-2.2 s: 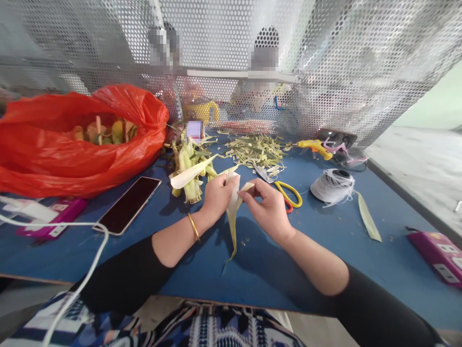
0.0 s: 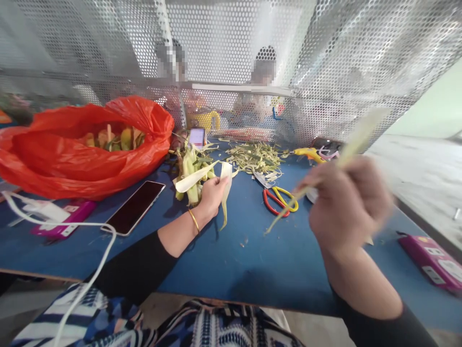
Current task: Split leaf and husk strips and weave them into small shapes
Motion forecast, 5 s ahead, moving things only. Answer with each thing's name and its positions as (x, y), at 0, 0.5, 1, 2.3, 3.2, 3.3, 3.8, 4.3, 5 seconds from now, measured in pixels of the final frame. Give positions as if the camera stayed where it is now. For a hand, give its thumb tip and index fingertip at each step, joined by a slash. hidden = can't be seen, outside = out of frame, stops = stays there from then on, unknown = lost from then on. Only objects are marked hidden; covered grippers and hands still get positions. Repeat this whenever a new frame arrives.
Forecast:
pale green corn husk: (226, 185) (241, 204) (243, 224) (244, 225) (245, 219) (245, 219) (244, 218) (245, 223) (236, 221)
thin corn husk strip: (328, 169) (263, 232) stops
left hand: (231, 177)/(225, 188) (251, 190)/(245, 200) (248, 189)/(247, 193) (246, 194)/(247, 195) (245, 184)/(245, 191) (244, 184)/(245, 191) (248, 187)/(246, 192) (248, 187)/(245, 193) (241, 184)/(240, 191)
right hand: (319, 178)/(322, 186) (252, 180)/(254, 186) (245, 190)/(250, 191) (249, 192)/(252, 197) (246, 189)/(251, 193) (247, 189)/(251, 193) (247, 189)/(250, 194) (247, 191)/(249, 198) (243, 197)/(246, 203)

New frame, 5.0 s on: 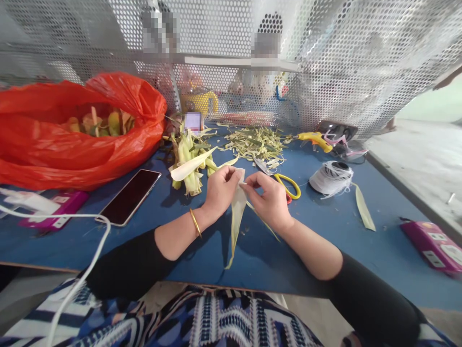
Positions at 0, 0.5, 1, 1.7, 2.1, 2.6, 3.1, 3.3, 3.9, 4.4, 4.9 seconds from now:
pale green corn husk: (237, 210) (235, 208) (234, 201) (233, 171) (229, 167) (234, 173) (254, 201) (249, 208) (248, 210) (248, 212) (244, 210)
thin corn husk strip: hidden hidden hidden (244, 210) (315, 201) (255, 200) (261, 209) stops
right hand: (244, 185)/(247, 191) (238, 189)/(245, 194) (233, 195)/(241, 195) (245, 197)/(240, 202) (275, 229)/(285, 230) (249, 194)/(253, 192) (251, 176)/(257, 179) (246, 180)/(253, 182) (251, 176)/(254, 182) stops

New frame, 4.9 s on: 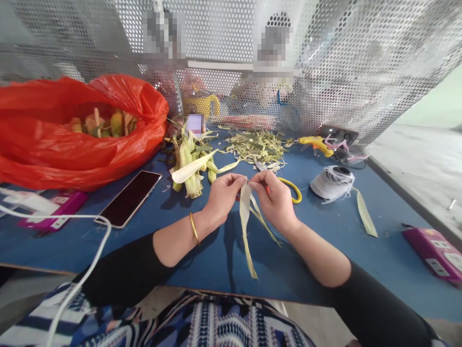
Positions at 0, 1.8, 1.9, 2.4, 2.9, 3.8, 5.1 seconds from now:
pale green corn husk: (245, 214) (238, 205) (241, 210) (249, 213) (251, 212) (245, 207) (246, 176)
left hand: (248, 179)/(247, 183) (238, 173)/(238, 177) (244, 175)/(243, 179) (253, 183)/(247, 184) (259, 180)/(258, 193) (263, 194)/(261, 206) (253, 176)/(252, 191)

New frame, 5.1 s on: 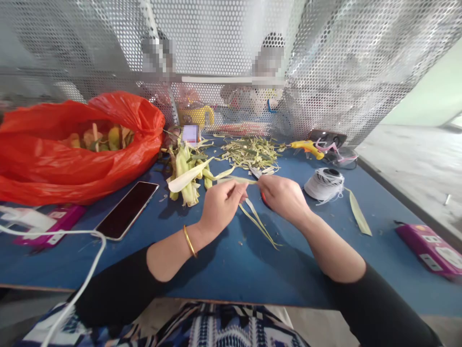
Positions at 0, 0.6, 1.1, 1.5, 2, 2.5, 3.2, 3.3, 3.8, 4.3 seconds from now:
pale green corn husk: (240, 182) (252, 189) (222, 188) (222, 195) (231, 207) (236, 203) (227, 194) (227, 194) (237, 195) (248, 185)
thin corn husk strip: (257, 217) (257, 217) (254, 210) (254, 174) (234, 207) hidden hidden hidden hidden hidden
left hand: (246, 182)/(246, 196) (249, 193)/(245, 208) (227, 178)/(229, 184) (227, 182)/(232, 186) (240, 193)/(244, 197) (244, 193)/(245, 200) (229, 175)/(229, 180) (228, 175)/(228, 179) (243, 185)/(241, 196) (249, 188)/(250, 204)
right hand: (260, 186)/(260, 195) (262, 179)/(267, 192) (250, 204)/(253, 206) (266, 182)/(257, 181) (241, 200)/(244, 207) (263, 180)/(252, 178) (227, 218)/(234, 223) (227, 219)/(235, 224) (245, 187)/(249, 186) (259, 174)/(262, 181)

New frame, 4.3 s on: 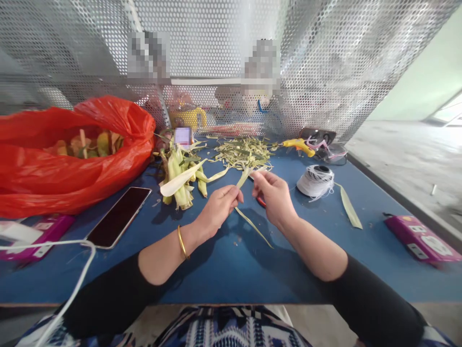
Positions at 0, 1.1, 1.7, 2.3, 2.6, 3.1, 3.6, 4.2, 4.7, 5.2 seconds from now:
pale green corn husk: (240, 184) (214, 187) (222, 201) (217, 193) (218, 194) (230, 187) (241, 190) (219, 206) (218, 210) (214, 197)
thin corn husk strip: (252, 224) (239, 186) (229, 204) hidden hidden hidden hidden hidden hidden hidden
left hand: (241, 187)/(242, 203) (219, 178)/(222, 183) (225, 186)/(227, 187) (217, 176)/(220, 180) (215, 177)/(221, 179) (233, 183)/(233, 194) (243, 193)/(240, 206) (237, 193)/(235, 204) (236, 191)/(237, 199) (228, 183)/(231, 192)
right hand: (250, 173)/(254, 180) (244, 190)/(243, 193) (230, 201)/(227, 206) (222, 210)/(231, 219) (222, 212)/(229, 222) (237, 184)/(236, 184) (245, 180)/(249, 184) (238, 186)/(243, 191) (260, 185)/(264, 188) (266, 198)/(269, 193)

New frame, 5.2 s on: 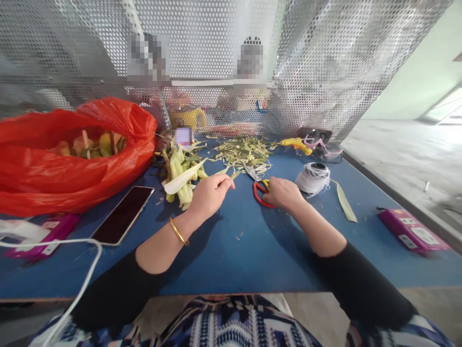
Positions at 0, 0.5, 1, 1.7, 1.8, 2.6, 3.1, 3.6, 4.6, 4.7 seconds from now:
pale green corn husk: (217, 195) (215, 211) (213, 213) (213, 224) (213, 225) (211, 217) (213, 215) (213, 214) (219, 204) (218, 204)
red and yellow scissors: (263, 188) (243, 200) (243, 200) (243, 200) (243, 200) (237, 199) (308, 235) (293, 215) (288, 224) (288, 224)
white thread strand: hidden (268, 190) (266, 192) (269, 193) (269, 194) (262, 186) (260, 186) (250, 191) (243, 186) (243, 185)
left hand: (230, 181)/(233, 190) (235, 187)/(236, 194) (235, 190)/(236, 196) (242, 200)/(241, 205) (243, 203)/(242, 208) (233, 191)/(234, 194) (230, 190)/(232, 193) (234, 191)/(234, 195) (238, 180)/(238, 188) (238, 180)/(238, 187)
right hand: (266, 195)/(269, 191) (280, 188)/(276, 186) (264, 189)/(263, 190) (233, 218)/(236, 222) (230, 225)/(232, 226) (242, 211)/(244, 200) (300, 225)/(289, 231) (273, 206)/(280, 214) (245, 185)/(246, 192) (246, 184)/(248, 192)

